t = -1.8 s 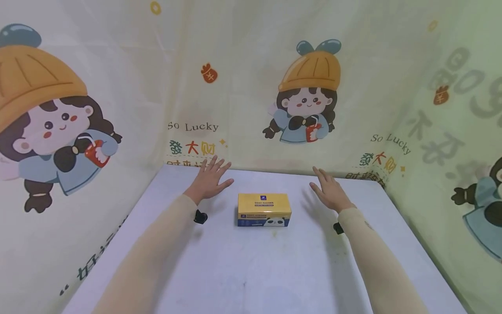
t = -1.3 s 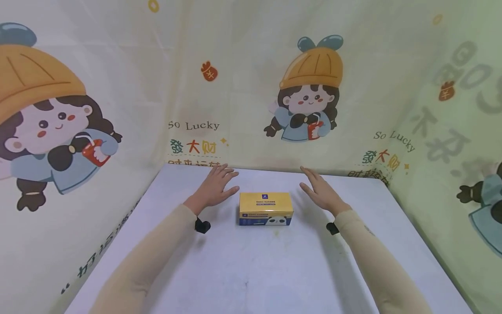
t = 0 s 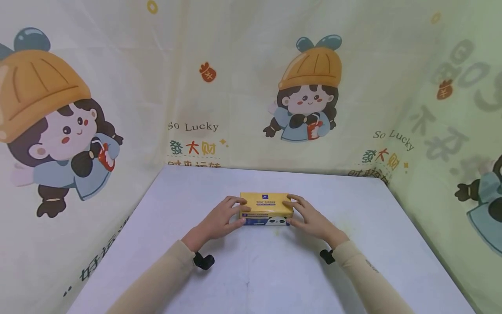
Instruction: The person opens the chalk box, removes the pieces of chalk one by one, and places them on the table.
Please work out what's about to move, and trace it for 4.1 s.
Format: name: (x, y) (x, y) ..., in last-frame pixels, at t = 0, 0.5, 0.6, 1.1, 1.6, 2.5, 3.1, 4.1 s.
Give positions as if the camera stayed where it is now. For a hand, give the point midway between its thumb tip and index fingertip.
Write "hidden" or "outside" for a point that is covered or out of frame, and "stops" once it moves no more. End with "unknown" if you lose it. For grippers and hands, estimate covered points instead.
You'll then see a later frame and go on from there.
left hand: (248, 218) (248, 215) (249, 214) (252, 211) (253, 210) (255, 202) (245, 185) (252, 195)

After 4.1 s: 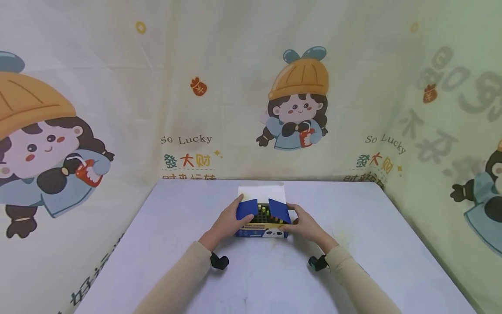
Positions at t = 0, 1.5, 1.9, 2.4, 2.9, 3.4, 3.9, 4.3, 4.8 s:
left hand: (247, 206) (231, 188) (225, 200) (235, 203) (255, 208) (256, 211) stops
right hand: (283, 217) (298, 197) (300, 211) (294, 211) (284, 214) stops

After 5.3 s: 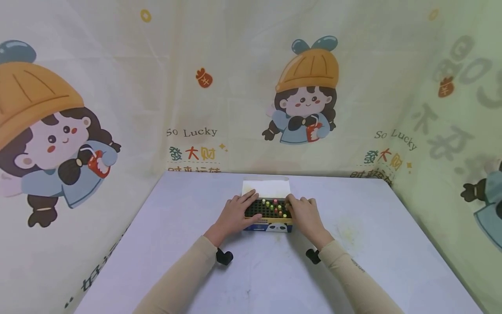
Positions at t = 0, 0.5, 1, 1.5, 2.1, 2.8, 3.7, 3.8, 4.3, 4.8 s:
yellow chalk stick: (287, 207) (288, 205) (288, 205) (290, 201) (306, 199) (328, 203) (356, 217) (359, 217) stops
right hand: (286, 208) (288, 202) (291, 196) (296, 190) (304, 187) (325, 195) (355, 219) (357, 220) stops

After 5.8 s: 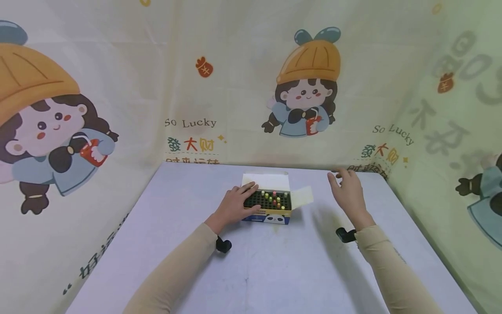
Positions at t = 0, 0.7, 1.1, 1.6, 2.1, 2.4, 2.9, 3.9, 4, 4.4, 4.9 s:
orange chalk stick: (278, 205) (278, 205) (278, 205) (275, 203) (275, 203) (275, 202) (275, 200) (276, 198) (277, 198) (278, 197) (288, 193)
right hand: (333, 173) (282, 186) (273, 202) (272, 204) (273, 205) (273, 203) (272, 200) (276, 193) (277, 191) (279, 189) (289, 180)

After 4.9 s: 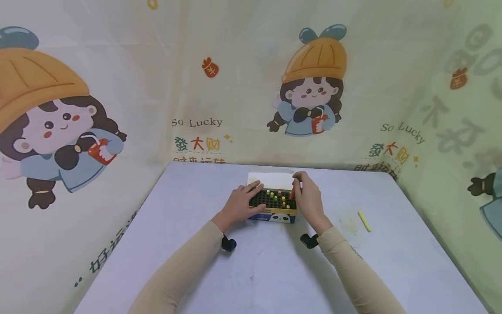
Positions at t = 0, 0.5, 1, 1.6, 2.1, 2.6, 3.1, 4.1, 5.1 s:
orange chalk stick: (293, 192) (310, 194) (335, 192) (342, 206) (344, 210) (353, 209) (355, 212) hidden (361, 221)
right hand: (294, 179) (312, 176) (332, 182) (342, 205) (343, 212) (357, 211) (359, 214) (341, 188) (281, 194)

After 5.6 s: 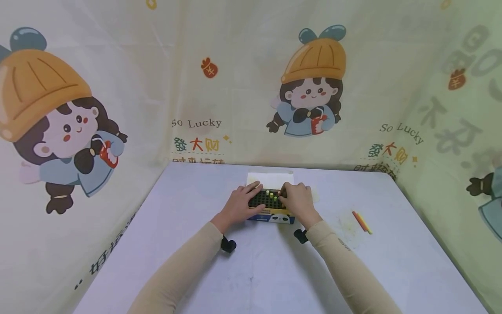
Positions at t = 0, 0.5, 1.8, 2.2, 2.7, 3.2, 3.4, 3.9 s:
yellow chalk stick: (282, 197) (283, 197) (285, 195) (284, 196) (285, 195) (300, 183) (305, 184) (323, 190)
right hand: (281, 198) (283, 200) (284, 194) (287, 190) (288, 185) (297, 178) (299, 181) (317, 185)

